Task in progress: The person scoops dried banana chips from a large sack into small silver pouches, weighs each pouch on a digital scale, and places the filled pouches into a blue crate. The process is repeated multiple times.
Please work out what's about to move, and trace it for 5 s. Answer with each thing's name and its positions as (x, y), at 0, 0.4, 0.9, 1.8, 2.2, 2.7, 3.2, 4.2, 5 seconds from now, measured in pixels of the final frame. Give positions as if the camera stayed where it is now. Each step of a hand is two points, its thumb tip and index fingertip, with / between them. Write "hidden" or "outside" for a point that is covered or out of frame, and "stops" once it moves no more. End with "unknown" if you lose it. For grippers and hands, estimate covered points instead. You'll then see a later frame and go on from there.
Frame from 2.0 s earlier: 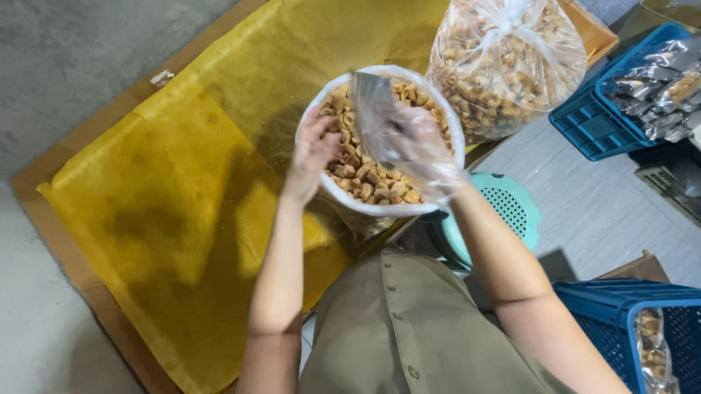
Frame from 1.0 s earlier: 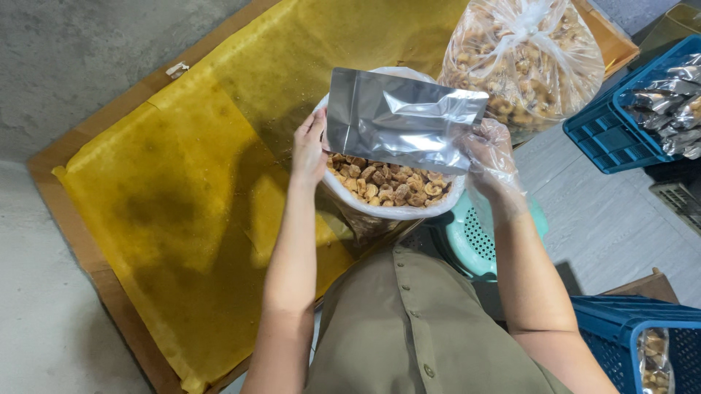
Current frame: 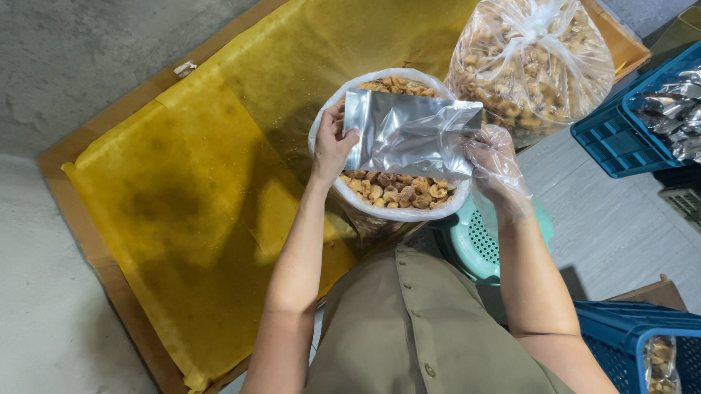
silver pouch with clear front: (410, 135) (421, 123) (425, 122) (421, 129) (414, 135) (430, 134) (406, 110) (303, 73) (308, 94)
left hand: (358, 132)/(348, 107) (339, 124)/(348, 112) (346, 130)/(356, 118) (347, 137)/(348, 128) (342, 141)/(352, 123) (348, 122)/(358, 122) (390, 121)/(392, 114) (279, 92)/(292, 46) (281, 110)/(294, 67)
right hand: (458, 144)/(453, 144) (482, 135)/(485, 126) (477, 135)/(475, 127) (476, 141)/(472, 133) (470, 152)/(466, 151) (493, 137)/(489, 130) (419, 109)/(412, 92) (391, 78)/(391, 84) (399, 98)/(391, 93)

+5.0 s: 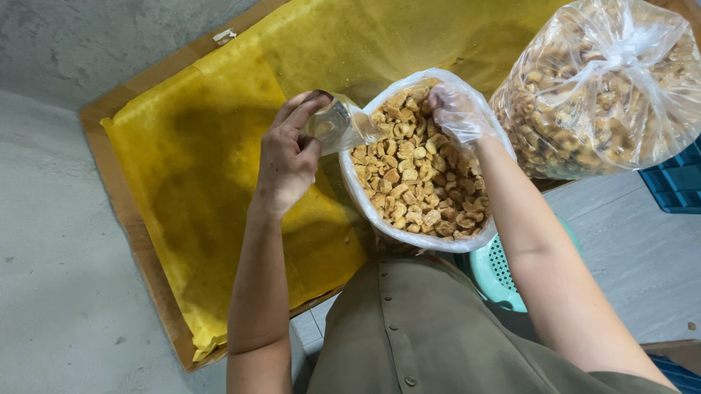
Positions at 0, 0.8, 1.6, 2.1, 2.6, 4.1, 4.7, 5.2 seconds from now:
silver pouch with clear front: (342, 124) (358, 141) (343, 160) (344, 163) (408, 160) hidden outside outside
single dried banana chip: hidden (426, 115) (411, 158) (409, 158) (456, 165) outside hidden hidden
left hand: (309, 138)/(329, 93) (322, 160)/(336, 120) (308, 182)/(323, 140) (306, 184)/(323, 140) (381, 169)/(404, 129) outside outside outside
right hand: (444, 110)/(436, 103) (437, 114)/(427, 106) (425, 151)/(414, 131) (421, 158)/(409, 141) (468, 165)/(460, 149) outside outside outside

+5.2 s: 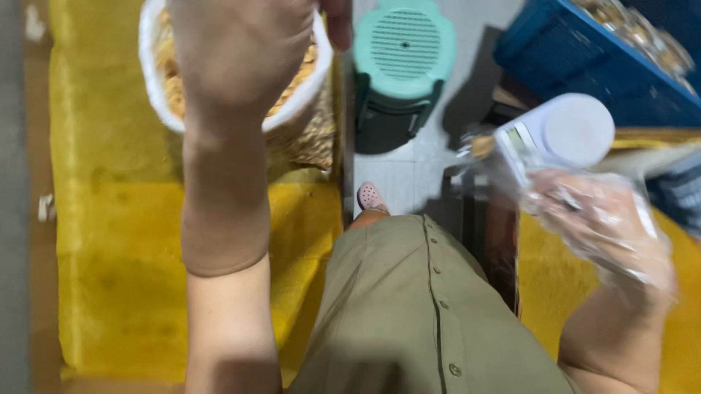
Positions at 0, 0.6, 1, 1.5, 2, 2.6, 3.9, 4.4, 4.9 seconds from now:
silver pouch with clear front: (455, 118) outside outside outside (50, 14) (38, 78) (148, 36) (152, 28) (138, 34)
small clear plastic bag: (487, 159) (286, 145) outside outside outside hidden hidden hidden hidden
left hand: outside/(331, 15) outside outside (15, 27)/outside (53, 83)/(1, 32) (32, 112)/outside (130, 19)/(107, 1) (144, 27)/(112, 7) (132, 50)/(98, 20)
right hand: (533, 203)/(528, 184) (304, 102)/(314, 106) outside outside outside (188, 109)/(163, 82) outside outside outside

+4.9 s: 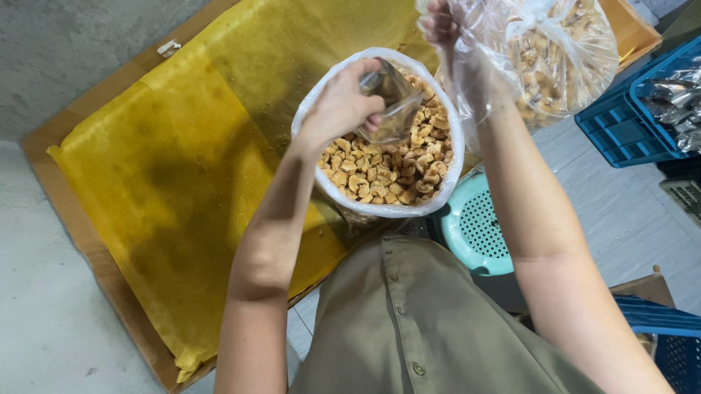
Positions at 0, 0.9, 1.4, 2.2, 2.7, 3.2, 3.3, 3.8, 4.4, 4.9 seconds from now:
silver pouch with clear front: (389, 104) (326, 77) (334, 78) (329, 87) (361, 98) (383, 101) (384, 100) (360, 88) (351, 90) (363, 105)
handful of dried banana chips: hidden hidden hidden hidden (420, 50) (394, 53) hidden hidden hidden hidden
left hand: (376, 111)/(377, 69) (307, 93)/(308, 45) (314, 95)/(316, 43) (308, 107)/(305, 49) (348, 109)/(350, 60) (381, 94)/(375, 52) (379, 86)/(375, 47) (340, 90)/(354, 47) (329, 91)/(336, 45) (348, 102)/(355, 57)
right hand: outside/(436, 7) (379, 100)/(388, 64) (365, 150)/(387, 99) (390, 151)/(380, 136) (419, 46)/(414, 43) (416, 10)/(391, 8) (409, 22)/(394, 27) (401, 193)/(390, 143) (389, 179)/(384, 155) (415, 62)/(418, 57)

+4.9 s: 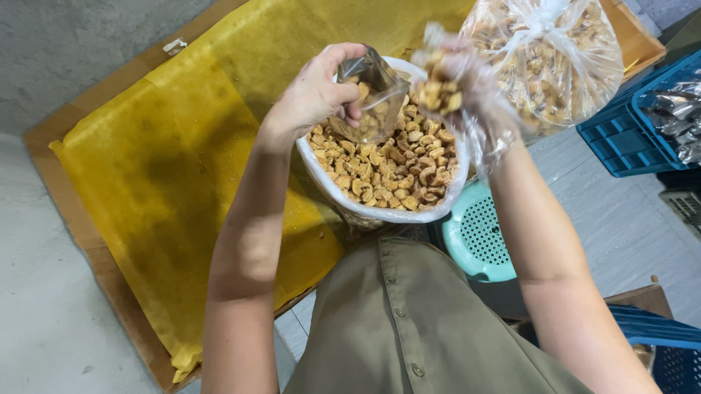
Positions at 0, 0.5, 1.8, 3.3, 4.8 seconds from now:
silver pouch with clear front: (370, 98) (396, 104) (382, 113) stops
handful of dried banana chips: (438, 88) (413, 39) hidden hidden hidden
left hand: (355, 94)/(363, 50) (392, 94)/(392, 56) (364, 107)/(380, 72) (353, 93)/(375, 64) (365, 94)/(380, 61)
right hand: (423, 58)/(425, 53) (440, 14)/(413, 14) (434, 66)/(437, 36) (436, 25)/(419, 12) (426, 100)/(431, 72)

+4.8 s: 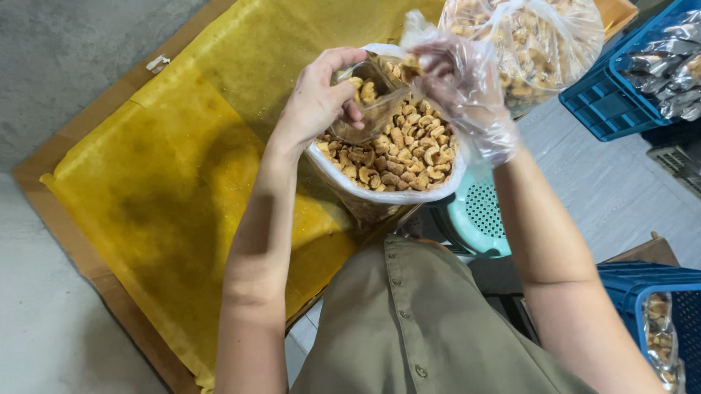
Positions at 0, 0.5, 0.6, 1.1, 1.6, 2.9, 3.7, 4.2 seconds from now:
silver pouch with clear front: (370, 98) (369, 100) (372, 105) (414, 110) (619, 222) outside outside outside
left hand: (351, 87)/(362, 53) (348, 81)/(358, 53) (357, 84)/(370, 56) (405, 91)/(420, 67) (606, 205)/(646, 199) outside outside outside
right hand: (412, 86)/(413, 57) (433, 62)/(421, 60) (436, 76)/(426, 63) (518, 123)/(510, 111) (675, 247)/(676, 228) outside outside outside

